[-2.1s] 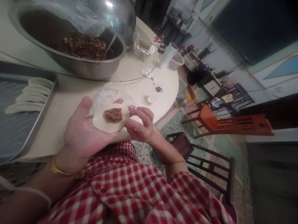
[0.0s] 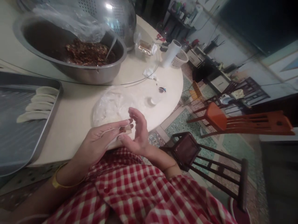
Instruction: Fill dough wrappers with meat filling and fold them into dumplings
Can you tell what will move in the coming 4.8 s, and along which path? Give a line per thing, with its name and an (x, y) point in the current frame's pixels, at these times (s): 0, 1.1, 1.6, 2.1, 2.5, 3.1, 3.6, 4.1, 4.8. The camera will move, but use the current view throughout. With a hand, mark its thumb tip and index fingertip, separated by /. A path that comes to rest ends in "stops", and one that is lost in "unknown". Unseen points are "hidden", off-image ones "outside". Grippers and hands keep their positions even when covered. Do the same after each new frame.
meat-filled dumpling wrapper: (117, 136) (108, 138) (111, 138) (112, 136) (115, 134) (114, 130) (113, 134) (115, 136) (114, 139)
left hand: (121, 127)/(126, 123) (116, 127)/(109, 130) (115, 128)/(111, 119) (114, 126)/(111, 117) (101, 126)/(101, 119) (110, 138)/(113, 138) (110, 136)/(112, 136) (109, 136)/(113, 135) (108, 136)/(115, 132)
right hand: (117, 137)/(128, 111) (117, 127)/(112, 124) (118, 126)/(109, 126) (119, 128)/(110, 126) (120, 125)/(115, 122) (119, 125)/(116, 122) (118, 131)/(113, 131) (112, 143)/(111, 137) (114, 142)/(109, 139)

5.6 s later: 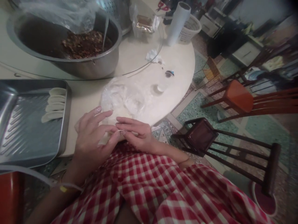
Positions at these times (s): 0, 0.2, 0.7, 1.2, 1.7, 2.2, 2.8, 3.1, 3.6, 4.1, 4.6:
meat-filled dumpling wrapper: (118, 133) (118, 133) (112, 132) (110, 135) (111, 135) (115, 134) (113, 137) (112, 134) (109, 135) stops
left hand: (116, 130)/(117, 132) (115, 130)/(116, 131) (104, 129)/(109, 127) (108, 133)/(111, 129) (104, 132)/(111, 130) (109, 133)/(112, 135) (108, 133)/(110, 133) (105, 133)/(112, 134) (102, 136)/(105, 135) (104, 136)/(108, 137) (102, 134)/(106, 136)
right hand: (122, 132)/(114, 132) (120, 132)/(113, 124) (118, 134)/(110, 127) (118, 134)/(110, 131) (118, 136)/(111, 132) (117, 133)/(111, 131) (112, 142)/(107, 137) (113, 137)/(112, 135) (117, 133)/(114, 131) (113, 138)/(109, 134) (110, 138)/(109, 135)

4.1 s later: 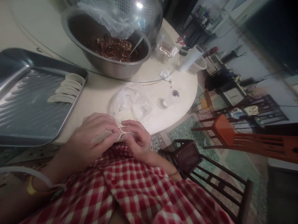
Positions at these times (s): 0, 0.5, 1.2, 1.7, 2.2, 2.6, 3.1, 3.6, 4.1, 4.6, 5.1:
meat-filled dumpling wrapper: (120, 133) (120, 133) (117, 128) (119, 127) (116, 119) (114, 112) (125, 122) (125, 125) (122, 124) stops
left hand: (114, 132)/(117, 134) (114, 129)/(117, 133) (119, 128)/(119, 123) (120, 128)/(116, 117) unknown
right hand: (123, 136)/(120, 132) (121, 136)/(121, 133) (127, 130)/(122, 126) (130, 128)/(122, 121) (128, 120)/(118, 103) (132, 119)/(129, 114) (140, 121)/(135, 120) (139, 122)/(132, 121) (135, 120)/(130, 120) (134, 122)/(129, 118) (135, 123)/(131, 120)

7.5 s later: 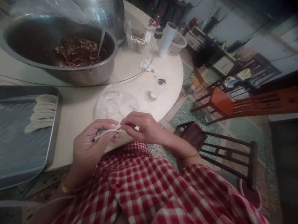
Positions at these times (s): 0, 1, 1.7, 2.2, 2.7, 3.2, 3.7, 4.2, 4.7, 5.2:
meat-filled dumpling wrapper: (108, 132) (109, 131) (110, 130) (114, 130) (130, 133) (132, 134) (131, 133) (132, 133) (131, 133) (130, 131)
right hand: (122, 126)/(119, 128) (123, 130)/(115, 130) (121, 132)/(118, 124) (137, 117)/(125, 111) (126, 111)/(108, 115) (129, 109)/(107, 109) (131, 110)/(111, 106) (131, 111)/(112, 106) (136, 109)/(115, 104) (142, 110)/(123, 103)

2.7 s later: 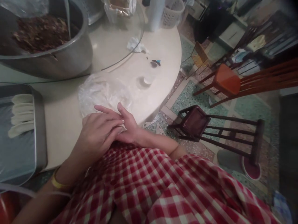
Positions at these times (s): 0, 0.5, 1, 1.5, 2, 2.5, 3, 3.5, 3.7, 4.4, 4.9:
meat-filled dumpling wrapper: (122, 127) (124, 128) (123, 127) (124, 127) (123, 126) (121, 125) (120, 122) (119, 120) (118, 120) (105, 128) (98, 132)
left hand: (119, 128)/(125, 124) (120, 128)/(125, 124) (119, 128)/(122, 126) (123, 128)/(125, 125) (117, 128)/(118, 127) (112, 126)/(113, 126) (110, 125)/(109, 123) (109, 127)/(107, 128) (109, 126)/(107, 132) (98, 130)/(97, 125) (92, 131)/(94, 123)
right hand: (114, 103)/(93, 110) (117, 101)/(92, 103) (121, 101)/(98, 99) (121, 102)/(98, 99) (125, 100)/(101, 96) (133, 99)/(108, 94) (135, 97)/(113, 90) (137, 95)/(116, 86) (135, 95)/(114, 85) (115, 101)/(90, 95) (99, 106)/(72, 103)

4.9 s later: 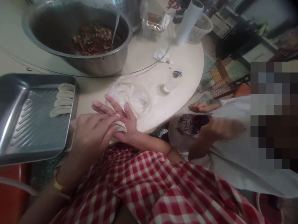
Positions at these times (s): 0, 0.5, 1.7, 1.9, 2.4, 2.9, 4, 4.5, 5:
meat-filled dumpling wrapper: (120, 127) (120, 129) (122, 128) (121, 128) (119, 129) (115, 130) (103, 120) (89, 129) (89, 131)
left hand: (116, 125)/(119, 118) (118, 129)/(121, 125) (123, 128)/(123, 129) (120, 126)/(123, 129) (115, 126)/(120, 126) (106, 128)/(113, 124) (92, 119)/(97, 118) (75, 132)/(78, 124) (73, 136)/(73, 129)
right hand: (124, 104)/(105, 97) (118, 103)/(97, 102) (119, 105)/(101, 102) (120, 101)/(102, 102) (116, 100)/(99, 102) (120, 101)/(101, 100) (115, 88)/(94, 84) (102, 97)/(78, 90) (103, 98)/(74, 90)

